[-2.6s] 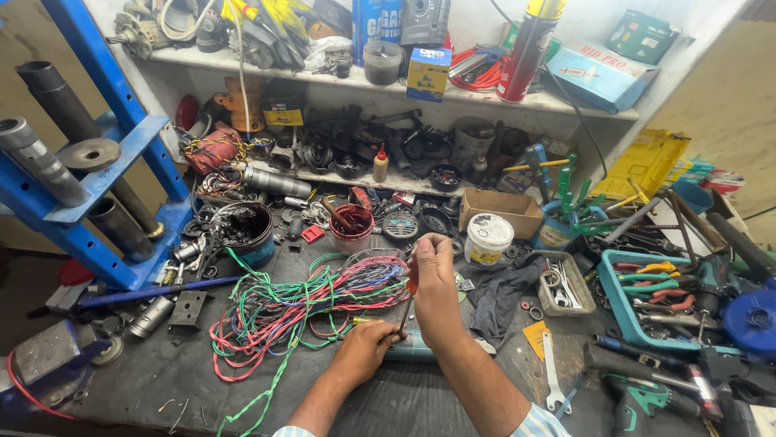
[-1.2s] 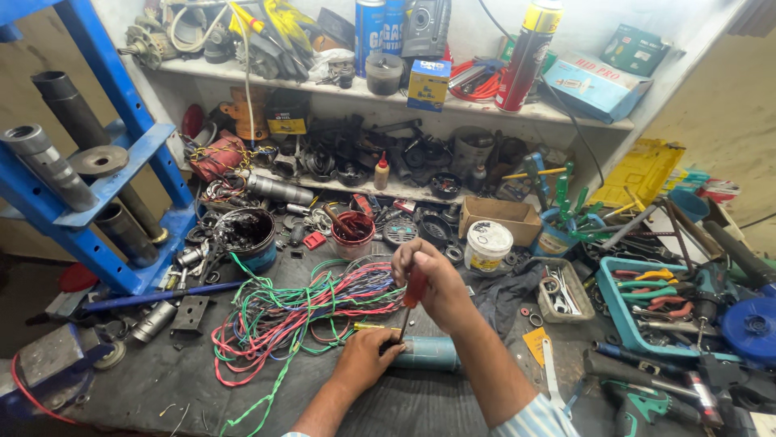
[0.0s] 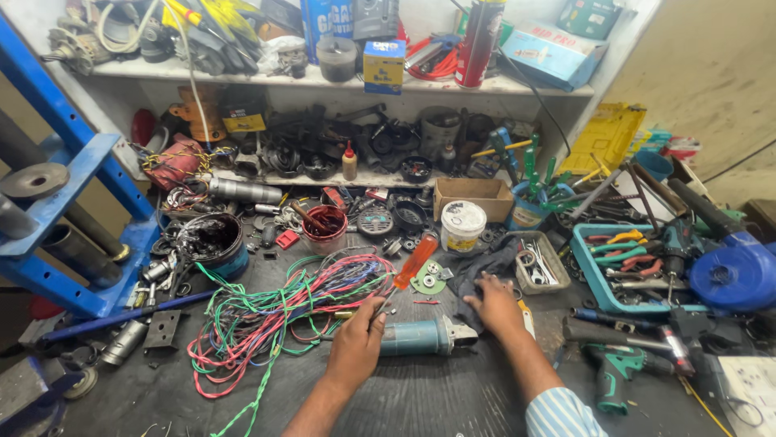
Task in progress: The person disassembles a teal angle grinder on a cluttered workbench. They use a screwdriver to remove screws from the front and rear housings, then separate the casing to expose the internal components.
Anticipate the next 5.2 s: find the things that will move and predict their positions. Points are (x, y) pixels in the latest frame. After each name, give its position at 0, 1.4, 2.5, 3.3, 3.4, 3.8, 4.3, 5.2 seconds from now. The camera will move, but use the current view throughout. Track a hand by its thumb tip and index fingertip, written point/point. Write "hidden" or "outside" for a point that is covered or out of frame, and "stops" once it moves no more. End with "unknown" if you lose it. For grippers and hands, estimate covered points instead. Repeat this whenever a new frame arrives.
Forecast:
orange-handled screwdriver: (401, 282) (371, 313) (375, 288) (378, 287) stops
dark grey rag: (483, 269) (512, 285) (500, 276) stops
left hand: (383, 317)/(382, 304) (357, 339)/(360, 341) (377, 303)/(382, 292) (382, 329)/(384, 325) (379, 329)/(384, 323) (381, 339)/(382, 322) (381, 334)/(386, 325) (384, 360)/(380, 309)
right hand: (462, 291)/(475, 267) (523, 271)/(522, 257) (420, 273)/(419, 252) (386, 239)/(367, 250) (387, 240)/(367, 254) (390, 238)/(374, 263) (395, 240)/(375, 255) (386, 241)/(374, 257)

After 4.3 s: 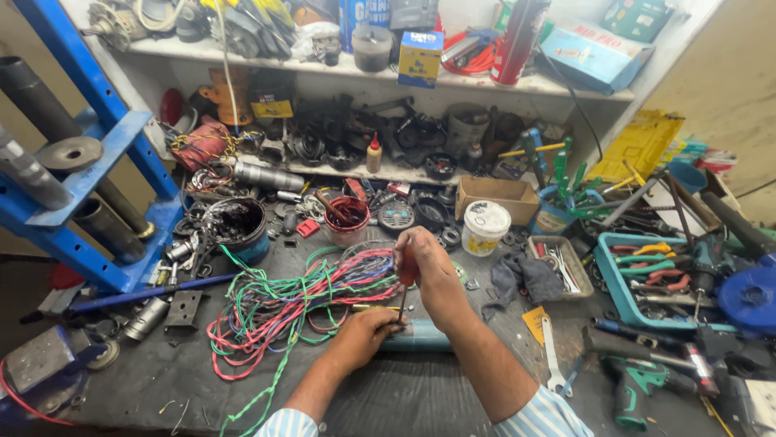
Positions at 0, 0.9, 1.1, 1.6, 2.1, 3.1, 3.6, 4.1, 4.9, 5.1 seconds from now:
left hand: (395, 329)/(400, 320) (397, 356)/(395, 304) (398, 356)/(399, 301) (394, 325)/(403, 316) (398, 327)/(397, 321) (397, 322)/(410, 305) (401, 313)/(404, 302) (404, 312)/(406, 307) (402, 313)/(413, 305) (397, 305)/(403, 302)
right hand: (420, 236)/(398, 250) (411, 237)/(398, 252) (412, 247)/(405, 271) (423, 230)/(407, 254) (413, 239)/(398, 263) (422, 220)/(402, 266) (393, 288)/(391, 271) (393, 285)/(400, 272) (402, 285)/(394, 273) (391, 288)/(397, 269)

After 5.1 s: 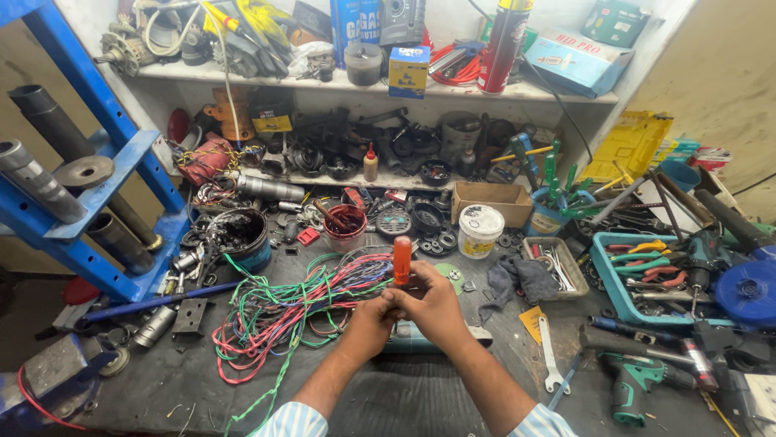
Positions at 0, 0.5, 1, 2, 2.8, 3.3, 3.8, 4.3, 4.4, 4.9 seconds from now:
orange-handled screwdriver: (401, 282) (401, 275) (399, 277) (396, 273) (391, 284) (407, 291) (496, 282) (509, 303) (498, 304) (490, 310)
left hand: (396, 309)/(403, 306) (403, 313)/(405, 301) (398, 332)/(396, 321) (397, 327)/(396, 321) (397, 335)/(398, 311) (399, 326)/(391, 318) (392, 337)/(392, 326) (425, 303)/(422, 299) (429, 295)/(430, 292) (393, 304)/(400, 297)
right hand: (388, 291)/(394, 272) (397, 279)/(397, 268) (392, 290)/(397, 281) (390, 277)/(402, 246) (413, 247)/(381, 267) (394, 311)/(393, 303) (479, 307)/(475, 292) (518, 332)/(514, 304) (514, 330)/(511, 304) (481, 346)/(483, 328)

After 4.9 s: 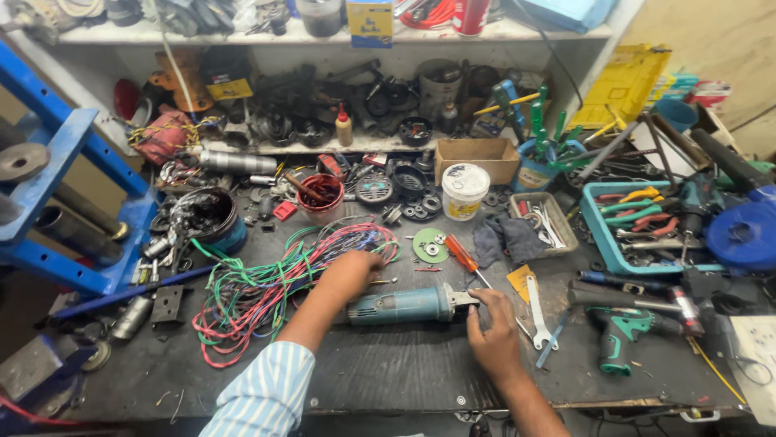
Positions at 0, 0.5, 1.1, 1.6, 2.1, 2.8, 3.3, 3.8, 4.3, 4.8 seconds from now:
teal angle grinder: (405, 305) (395, 308) (392, 307) (399, 307) (388, 308) (402, 307) stops
left hand: (380, 273)/(387, 265) (376, 272)/(370, 265) (366, 298)/(365, 298) (382, 304)/(377, 302) (364, 294)/(368, 293) (369, 314)/(370, 306) (371, 302)/(372, 301) (362, 306)/(377, 296) (392, 332)/(379, 295) (388, 326)/(380, 290)
right hand: (469, 309)/(471, 291) (395, 319)/(398, 289) (391, 321)/(397, 291) (393, 321)/(396, 291) (396, 301)/(394, 290) (419, 254)/(426, 254) (426, 305)/(428, 288) (425, 331)/(423, 283) (423, 325)/(423, 279) (419, 332)/(422, 287)

